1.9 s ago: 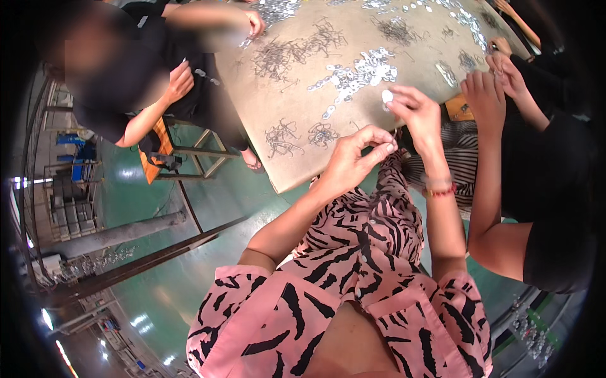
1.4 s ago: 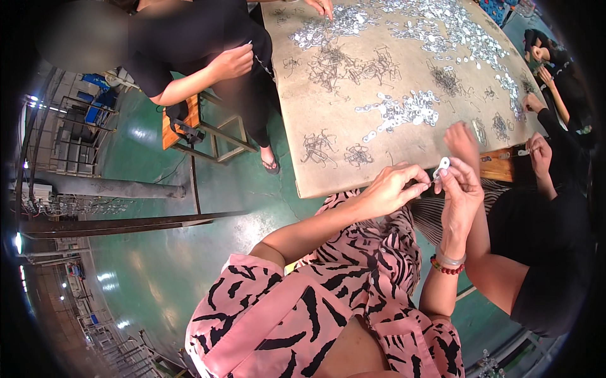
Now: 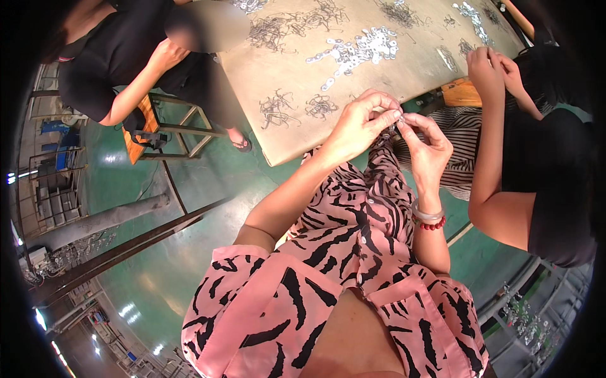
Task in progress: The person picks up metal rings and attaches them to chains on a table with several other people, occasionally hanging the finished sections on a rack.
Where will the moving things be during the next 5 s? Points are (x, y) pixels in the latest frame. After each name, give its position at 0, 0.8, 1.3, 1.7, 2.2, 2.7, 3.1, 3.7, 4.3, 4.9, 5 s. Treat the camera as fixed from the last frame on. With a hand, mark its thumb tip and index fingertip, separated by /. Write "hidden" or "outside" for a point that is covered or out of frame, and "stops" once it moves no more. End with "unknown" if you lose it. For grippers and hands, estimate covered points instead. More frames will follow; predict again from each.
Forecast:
long chain of metal rings and hooks: (392, 130) (398, 127) (401, 116) (405, 107) (393, 113) (394, 101) (393, 110) (399, 138) (406, 129) (419, 124) (413, 121)
flat silver metal ring: hidden hidden (407, 87) (411, 88) (410, 98) (394, 96) (395, 105) (410, 120) (409, 116) hidden hidden
left hand: (396, 113)/(398, 110) (390, 117)/(391, 115) (392, 115)/(392, 111) (396, 112)/(394, 108) (292, 49)/(291, 45) (271, 55)/(271, 50) (271, 44)/(271, 38) (400, 94)/(401, 92) (405, 115)/(407, 113) (410, 115)/(414, 113) (403, 113)/(406, 111)
right hand: (401, 126)/(405, 115) (379, 53)/(384, 42) (408, 98)/(411, 78) (411, 97)/(415, 79) (408, 107)/(414, 90) (396, 109)/(397, 91) (395, 120)/(396, 99) (410, 130)/(415, 115) (412, 129)/(418, 118) (435, 122)/(437, 109) (417, 94)/(417, 84)

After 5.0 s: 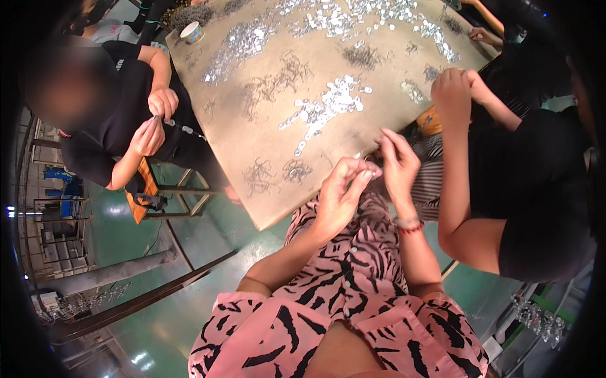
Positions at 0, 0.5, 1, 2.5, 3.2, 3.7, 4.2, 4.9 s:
long chain of metal rings and hooks: (377, 177) (373, 181) (382, 166) (367, 177) (375, 173) (370, 181) (376, 159) (362, 173)
flat silver metal ring: hidden (375, 91) (386, 146) (375, 161) hidden hidden hidden hidden
flat silver metal ring: hidden hidden hidden hidden hidden hidden (377, 141) (390, 152)
left hand: (366, 171)/(369, 168) (361, 175)/(364, 172) (372, 173)/(371, 167) (363, 147)/(366, 144) (369, 167)/(370, 164) (362, 174)/(364, 170) (371, 166)/(372, 161) (350, 143)/(349, 127)
right hand: (385, 141)/(384, 131) (370, 104)/(367, 100) (385, 157)/(386, 135) (376, 171)/(383, 147) (383, 155)/(380, 143) (354, 112)/(351, 109) (377, 141)/(378, 132) (389, 152)/(394, 142)

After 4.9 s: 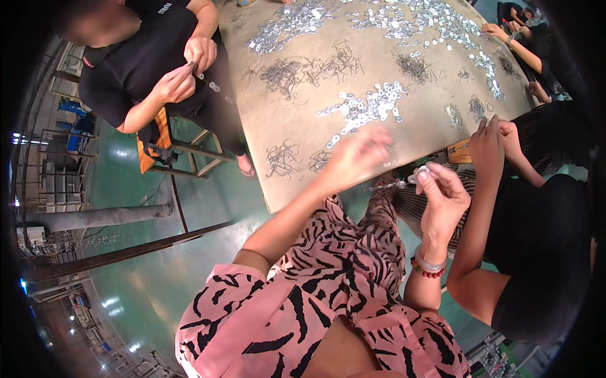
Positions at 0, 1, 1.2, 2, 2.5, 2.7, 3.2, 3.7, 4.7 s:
long chain of metal rings and hooks: (390, 185) (379, 191) (395, 192) (406, 186) (384, 189) (399, 179) (412, 180) (400, 178) (386, 203)
flat silver metal ring: (422, 172) (404, 174) (402, 178) hidden hidden hidden hidden hidden hidden
flat silver metal ring: hidden hidden hidden hidden (412, 134) (415, 153) (423, 157) (415, 166) (404, 178)
left hand: (386, 152)/(388, 136) (392, 156)/(394, 148) (395, 175)/(396, 167) (402, 178)/(404, 174) (391, 174)/(390, 171) (395, 173)/(394, 168) (403, 180)/(401, 173) (315, 67)/(298, 81) (282, 79)/(279, 81)
right hand: (421, 172)/(428, 164) (410, 176)/(413, 168) (403, 182)/(407, 173) (403, 117)/(407, 110) (413, 145)/(415, 134) (417, 164)/(422, 149) (421, 168)/(431, 148) (413, 180)/(424, 159) (403, 192)/(413, 173)

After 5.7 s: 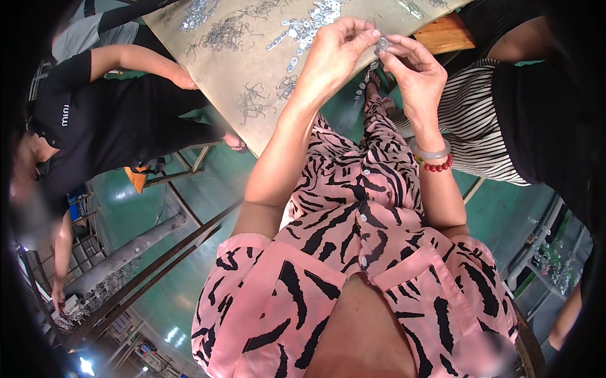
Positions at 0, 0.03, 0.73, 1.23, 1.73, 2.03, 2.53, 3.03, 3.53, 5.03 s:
long chain of metal rings and hooks: (367, 77) (368, 78) (392, 58) (361, 83) (358, 60) (364, 48) (349, 63) (348, 61) (354, 82) hidden
flat silver metal ring: hidden hidden hidden hidden (356, 28) (367, 24) (359, 37) (353, 38) (367, 45) hidden
left hand: (379, 39)/(375, 35) (379, 38)/(375, 33) (393, 48)/(391, 44) (359, 77)/(359, 73) (352, 58)/(350, 56) (356, 53)/(352, 49) (262, 32)/(260, 28) (276, 29)/(276, 28) (361, 37)/(359, 34) (356, 101)/(357, 95)
right hand: (383, 55)/(388, 38) (383, 54)/(388, 37) (391, 29)/(386, 20) (330, 28)/(324, 25) (364, 38)/(361, 26) (370, 33)/(371, 17) (362, 46)/(361, 29) (356, 48)/(355, 26) (371, 56)/(372, 36) unknown

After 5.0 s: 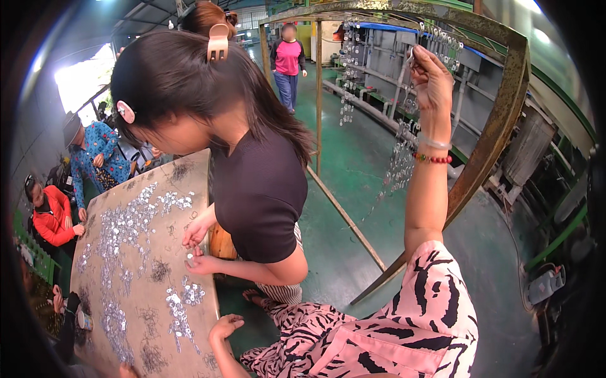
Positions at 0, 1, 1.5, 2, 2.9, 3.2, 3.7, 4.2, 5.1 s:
long chain of metal rings and hooks: (407, 99) (416, 112) hidden hidden hidden hidden hidden hidden hidden
short chain of metal rings and hooks: hidden hidden hidden hidden (182, 307) (171, 306) (188, 299) (185, 305) (193, 316)
left hand: (244, 323)/(241, 318) (240, 321)/(239, 317) (240, 335)/(231, 338) (162, 356)/(160, 355) (180, 354)/(179, 351) (199, 353)/(200, 353) (156, 345)/(153, 346) (154, 341)/(152, 342) (186, 313)/(188, 311)
right hand: (419, 50)/(415, 46) (426, 17)/(424, 15) (309, 143)/(307, 122) (236, 336)/(224, 332) (184, 307)/(178, 308) (171, 302)/(169, 302) (183, 297)/(181, 296) (188, 306)/(183, 304) (196, 314)/(193, 317)

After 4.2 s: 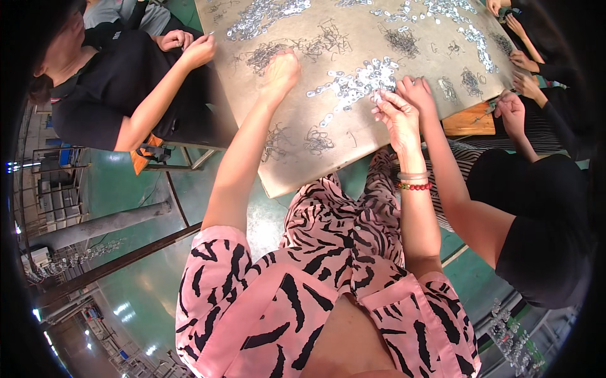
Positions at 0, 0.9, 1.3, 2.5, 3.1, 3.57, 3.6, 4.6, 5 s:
short chain of metal rings and hooks: (378, 97) (380, 125) (374, 125) (403, 103) (414, 107) (409, 127) (410, 127) (386, 142) (388, 144)
left hand: (293, 60)/(290, 57) (381, 115)/(383, 115) (373, 121)/(375, 119) (360, 87)/(360, 78) (299, 57)/(298, 53) (301, 51)/(298, 50) (306, 51)/(304, 50) (385, 132)/(385, 128) (387, 133)/(387, 129)
right hand: (379, 102)/(378, 93) (384, 129)/(378, 125) (413, 103)/(416, 96) (407, 100)/(410, 89) (421, 110)/(427, 97) (415, 128)/(421, 115) (415, 130)/(421, 116) (409, 114)/(413, 105) (404, 112)/(410, 97)

